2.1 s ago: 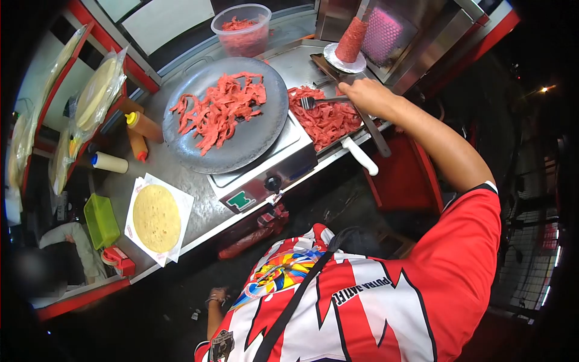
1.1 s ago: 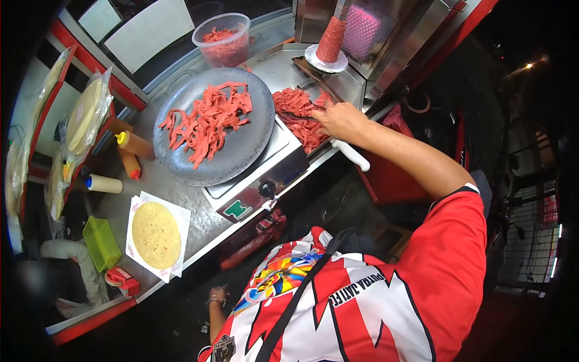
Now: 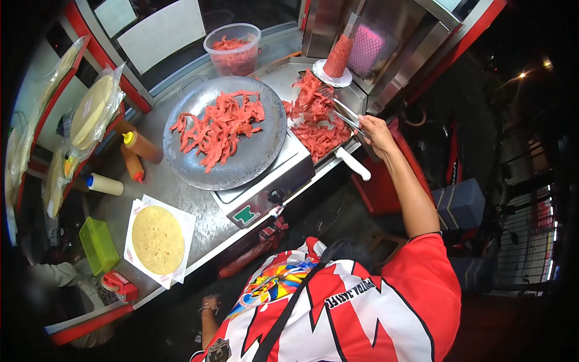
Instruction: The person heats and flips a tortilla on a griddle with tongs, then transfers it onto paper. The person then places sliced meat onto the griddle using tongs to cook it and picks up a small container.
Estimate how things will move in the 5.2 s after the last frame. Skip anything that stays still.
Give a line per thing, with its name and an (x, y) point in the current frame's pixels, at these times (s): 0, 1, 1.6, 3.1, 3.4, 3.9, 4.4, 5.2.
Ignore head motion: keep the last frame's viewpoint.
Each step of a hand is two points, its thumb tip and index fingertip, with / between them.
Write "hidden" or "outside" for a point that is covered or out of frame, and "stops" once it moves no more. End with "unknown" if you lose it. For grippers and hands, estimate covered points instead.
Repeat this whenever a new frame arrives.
metal tongs: (346, 115) (322, 33) (246, 30) (311, 93) (349, 108) (366, 122) (340, 133) (327, 144)
bunch of sliced red meat: (310, 98) (284, 13) (228, 40) (236, 41) stops
left hand: (217, 300)/(220, 295) (219, 303)/(221, 301) (247, 320)/(242, 316) (238, 302)/(236, 297) (241, 303)/(243, 301) (230, 285)/(230, 287) (236, 306)/(234, 303) (233, 297)/(233, 293)
right hand: (359, 115)/(357, 125) (340, 35)/(338, 46) (251, 25)/(255, 17) (323, 97)/(323, 95) (362, 116)/(358, 105) (380, 132)/(385, 129) (364, 143)/(361, 133) (339, 137)/(339, 133)

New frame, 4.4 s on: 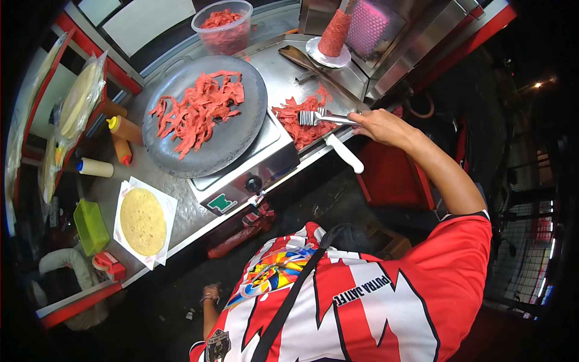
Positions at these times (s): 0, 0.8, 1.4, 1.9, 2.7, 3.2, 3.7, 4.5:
metal tongs: (328, 119) (311, 132) (323, 114) (345, 91) (317, 11) (227, 9) (219, 5) (249, 5)
bunch of sliced red meat: hidden (296, 117) (302, 115) (309, 88) (289, 8) (220, 15) stops
left hand: (221, 289)/(219, 286) (218, 280)/(218, 276) (208, 282)/(210, 280) (202, 278)/(204, 277) (207, 282)/(209, 281) (224, 302)/(223, 302) (229, 302)/(228, 302) (228, 298)/(227, 298)
right hand: (356, 133)/(353, 120) (324, 125)/(326, 120) (341, 114)/(341, 121) (364, 99)/(357, 104) (338, 12)/(334, 21) (227, 9)/(241, 7) (228, 1)/outside (261, 10)/outside

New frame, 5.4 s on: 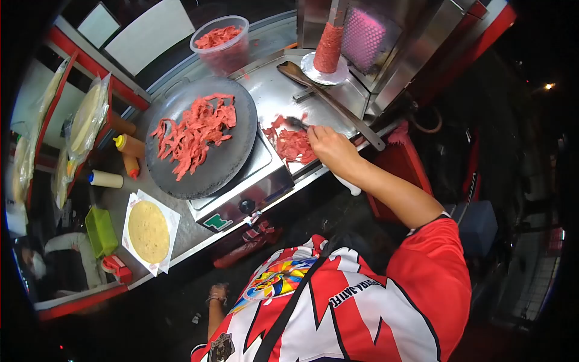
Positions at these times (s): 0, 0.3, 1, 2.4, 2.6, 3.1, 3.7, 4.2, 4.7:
metal tongs: (300, 125) (282, 106) (343, 124) (226, 19) (218, 31) (203, 119) (202, 130) (149, 124) (216, 156)
pile of red meat strips: (194, 130) (194, 130) (194, 130) (194, 130) (194, 130) (191, 128) (190, 130) (185, 139) (195, 127)
small bunch of sliced red meat: hidden hidden (302, 142) (211, 18) (197, 43) hidden hidden hidden hidden
left hand: (229, 285)/(228, 286) (231, 293)/(230, 291) (231, 296)/(232, 295) (222, 298)/(223, 299) (231, 314)/(232, 313) (213, 295)/(215, 295) (213, 298)/(216, 297) (206, 290)/(210, 291) (216, 298)/(216, 297)
right hand: (318, 143)/(318, 136) (300, 118)/(299, 113) (362, 128)/(362, 122) (236, 21)/(242, 14) (230, 29)/(234, 17) (222, 131)/(221, 111) (213, 143)/(214, 124) (158, 134)/(168, 115) (237, 165)/(237, 149)

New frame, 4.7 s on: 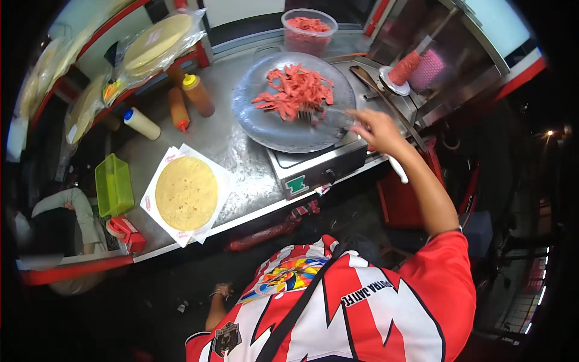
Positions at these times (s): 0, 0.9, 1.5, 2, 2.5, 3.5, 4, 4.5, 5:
metal tongs: (330, 118) (359, 70) (401, 121) (410, 118) (412, 133) (403, 113) (346, 13) (354, 25) (407, 117)
small bunch of sliced red meat: hidden hidden hidden (390, 137) (386, 138) (386, 101) (333, 4) hidden hidden
left hand: (231, 283)/(230, 282) (256, 278)/(258, 273) (247, 268)/(246, 268) (258, 264)/(256, 265) (255, 256)/(255, 260) (242, 259)/(243, 263) (240, 285)/(238, 281) (242, 288)/(241, 283) (238, 260)/(239, 258)
right hand: (353, 129)/(351, 117) (374, 82)/(369, 65) (410, 127)/(408, 127) (416, 125)/(411, 121) (426, 129)/(427, 127) (419, 120)/(416, 119) (354, 20)/(359, 19) (366, 35)/(364, 29) (413, 124)/(408, 118)

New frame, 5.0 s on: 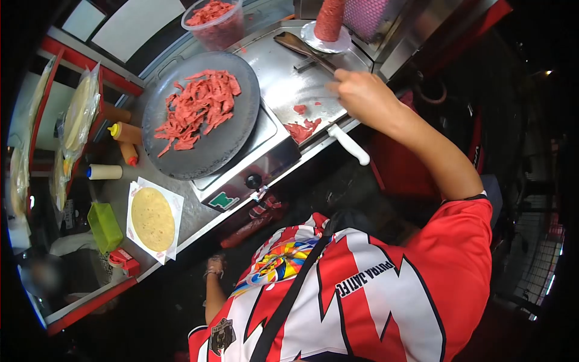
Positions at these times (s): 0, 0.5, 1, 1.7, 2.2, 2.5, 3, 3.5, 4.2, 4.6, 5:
metal tongs: (331, 88) (325, 106) (334, 117) (326, 61) (224, 5) (273, 26) (338, 100) (323, 107) (297, 42) (216, 6) (216, 98)
red meat scraps: hidden (305, 128) (305, 128) (280, 66) (205, 10) hidden hidden hidden hidden hidden hidden
red meat scraps: hidden hidden hidden (287, 124) (287, 124) (287, 124) (287, 124) (298, 125) (256, 43) hidden hidden
left hand: (223, 260)/(225, 258) (240, 262)/(240, 264) (241, 262)/(240, 264) (232, 268)/(234, 270) (243, 288)/(241, 285) (240, 289)/(239, 286) (223, 258)/(226, 260) (246, 282)/(244, 277) (239, 271)/(238, 270) (224, 280)/(225, 281) (103, 247)/(108, 238)
right hand: (343, 95)/(334, 88) (349, 122)/(349, 119) (345, 104)/(357, 106) (353, 63)/(355, 59) (230, 7)/outside (291, 29)/(286, 16) (359, 98)/(361, 91) (344, 99)/(342, 93) (316, 48)/(317, 39) (229, 13)/(238, 3) (231, 106)/(228, 89)

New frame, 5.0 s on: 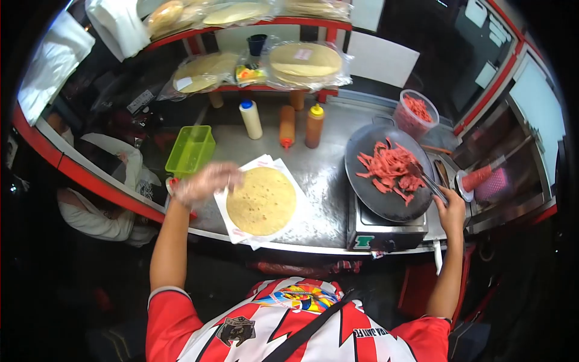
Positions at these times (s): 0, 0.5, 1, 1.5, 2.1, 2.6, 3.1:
metal tongs: (431, 185) (408, 194) (405, 192) (418, 180) (428, 185) (415, 171) (441, 184)
small blue cup: (257, 44) (256, 44) (235, 47) (212, 51) (320, 206) (341, 209) (341, 209)
left hand: (238, 181)/(243, 178) (257, 56)/(256, 43) (257, 43)/(258, 33) (214, 43)/(203, 43) (295, 206)/(278, 179) (329, 227)/(317, 186) (326, 223)/(329, 184)
right hand: (436, 197)/(441, 187) (410, 208)/(418, 199) (408, 207)/(416, 198) (421, 194)/(427, 183) (434, 202)/(438, 191) (420, 185)/(424, 174) (447, 201)/(454, 185)

